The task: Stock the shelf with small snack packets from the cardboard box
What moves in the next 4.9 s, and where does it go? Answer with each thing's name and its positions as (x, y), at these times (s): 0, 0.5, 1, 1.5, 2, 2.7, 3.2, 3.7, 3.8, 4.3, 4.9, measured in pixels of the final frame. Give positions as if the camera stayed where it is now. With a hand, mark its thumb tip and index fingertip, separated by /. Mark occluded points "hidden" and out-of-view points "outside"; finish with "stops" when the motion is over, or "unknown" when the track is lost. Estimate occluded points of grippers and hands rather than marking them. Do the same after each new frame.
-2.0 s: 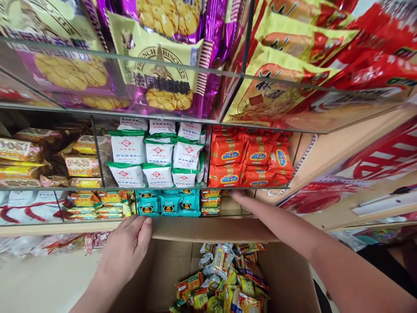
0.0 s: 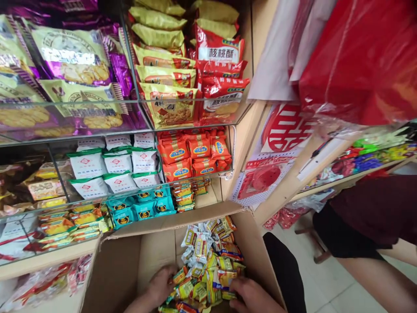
yellow-orange snack packet with green edge: (180, 275) (204, 268) (201, 267) (196, 273) (201, 193) (199, 191) (197, 190) hidden hidden hidden hidden
yellow-orange snack packet with green edge: hidden hidden hidden hidden hidden hidden hidden (187, 289) (187, 287) (197, 285) (200, 289)
left hand: (171, 284)/(178, 280) (203, 269)/(199, 250) (187, 249)/(186, 261) (171, 253)/(170, 268) (120, 221)/(122, 227) (121, 222)/(121, 235) (118, 224)/(119, 230) outside/(188, 292) (184, 299)/(189, 283) (186, 286)/(189, 275) (187, 273)/(189, 286)
right hand: (236, 306)/(230, 302) (211, 253)/(211, 254) (218, 243)/(213, 259) (201, 286)/(196, 268) (205, 194)/(206, 195) (198, 197)/(199, 192) (202, 197)/(204, 194) (243, 280)/(239, 281) (241, 282)/(237, 284) (216, 267)/(211, 281) (215, 261)/(213, 277)

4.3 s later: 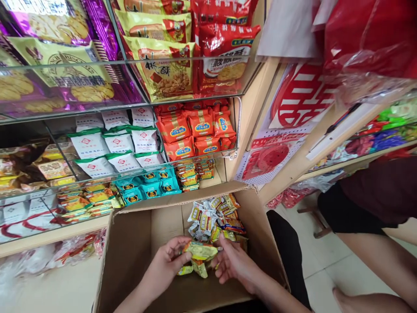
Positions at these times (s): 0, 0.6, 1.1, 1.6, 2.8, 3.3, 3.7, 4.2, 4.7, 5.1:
yellow-orange snack packet with green edge: (201, 251) (203, 255) (201, 263) (201, 238) (203, 178) (202, 178) hidden hidden hidden hidden
yellow-orange snack packet with green edge: hidden hidden hidden hidden hidden hidden hidden (170, 259) (186, 258) (181, 252)
left hand: (191, 252)/(193, 243) (191, 242)/(193, 252) (195, 250)/(196, 257) (204, 258)/(203, 247) (139, 207)/(141, 205) (138, 207)/(141, 204) (138, 206)/(140, 204) (142, 210)/(145, 202) (186, 260)/(190, 249) (183, 248)/(181, 252)
right hand: (218, 237)/(214, 249) (217, 232)/(216, 245) (210, 246)/(212, 246) (210, 243)/(209, 231) (205, 176)/(207, 175) (203, 181)/(206, 179) unknown

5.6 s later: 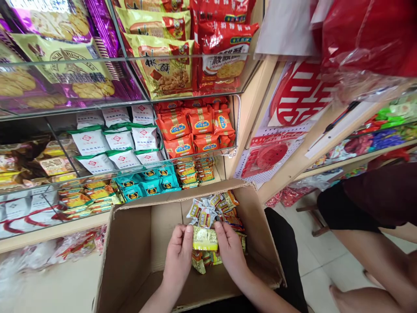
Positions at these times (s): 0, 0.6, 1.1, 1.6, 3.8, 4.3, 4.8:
yellow-orange snack packet with green edge: (205, 238) (208, 241) (197, 251) (201, 240) hidden hidden hidden
left hand: (194, 228)/(193, 240) (193, 233)/(191, 242) (191, 230)/(197, 219) (209, 257)/(208, 236) (156, 222)/(165, 214) unknown
right hand: (217, 223)/(213, 235) (227, 221)/(225, 234) (209, 263)/(213, 271) (207, 247)/(212, 242) (220, 210)/(214, 207) unknown

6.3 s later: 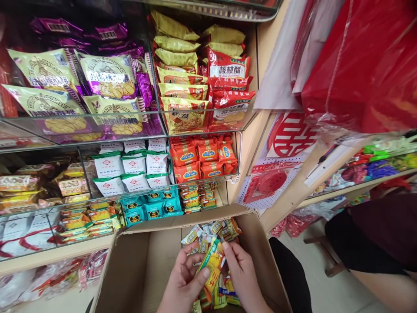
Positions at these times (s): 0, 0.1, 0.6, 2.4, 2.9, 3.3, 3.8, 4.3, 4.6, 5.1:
orange snack packet with blue stripe: hidden hidden hidden hidden hidden (237, 254) (237, 254) (237, 254) (239, 263) (220, 272)
left hand: (209, 269)/(201, 248) (208, 270)/(200, 253) (203, 272)/(197, 251) (152, 224)/(155, 222) (153, 223)/(152, 226) (182, 257)/(193, 254) (210, 237)/(210, 230) (232, 260)/(242, 250) (225, 268)/(238, 259) (213, 251)/(217, 256)
right hand: (224, 244)/(223, 260) (225, 245)/(222, 261) (219, 263)/(217, 256) unknown

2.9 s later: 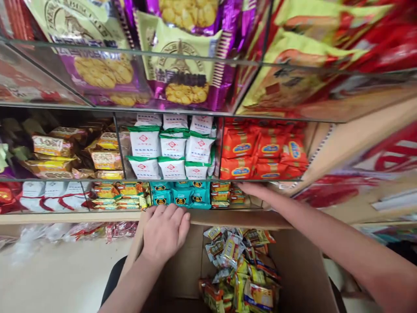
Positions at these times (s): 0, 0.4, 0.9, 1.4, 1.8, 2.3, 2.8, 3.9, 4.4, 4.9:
orange snack packet with blue stripe: hidden (264, 257) (264, 257) (264, 257) (266, 268) (250, 277) (258, 275) (255, 196) hidden hidden
left hand: (187, 213)/(184, 214) (215, 256)/(228, 256) (239, 235)/(239, 226) (264, 268)/(277, 260) (265, 281)/(284, 278) (263, 268)/(258, 267) (272, 274)/(267, 279) (181, 215)/(174, 220) stops

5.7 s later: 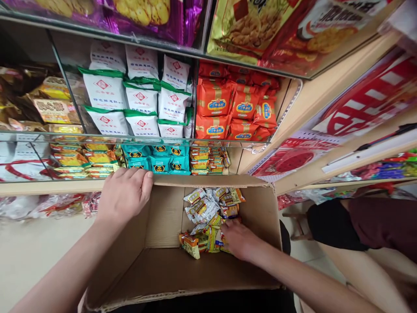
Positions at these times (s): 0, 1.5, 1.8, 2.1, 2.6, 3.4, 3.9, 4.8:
white and yellow snack packet: hidden (206, 224) (212, 230) (215, 231) (212, 229) (222, 215) (221, 220) (220, 220)
yellow snack packet with blue stripe: (190, 245) (190, 245) (190, 245) (190, 245) (190, 245) (190, 245) (188, 237) (197, 228)
left hand: (152, 176)/(145, 185) (209, 233)/(198, 208) (206, 221)/(209, 224) (209, 220)/(209, 221) (203, 220)/(206, 224) (194, 237)/(200, 227) (195, 245)/(193, 239) (201, 215)/(205, 208)
right hand: (226, 243)/(221, 233) (221, 218)/(215, 205) (229, 205)/(214, 217) (229, 206)/(214, 216) (226, 211)/(212, 221) (226, 216)/(224, 211) (225, 218)/(224, 215) (214, 236)/(204, 226)

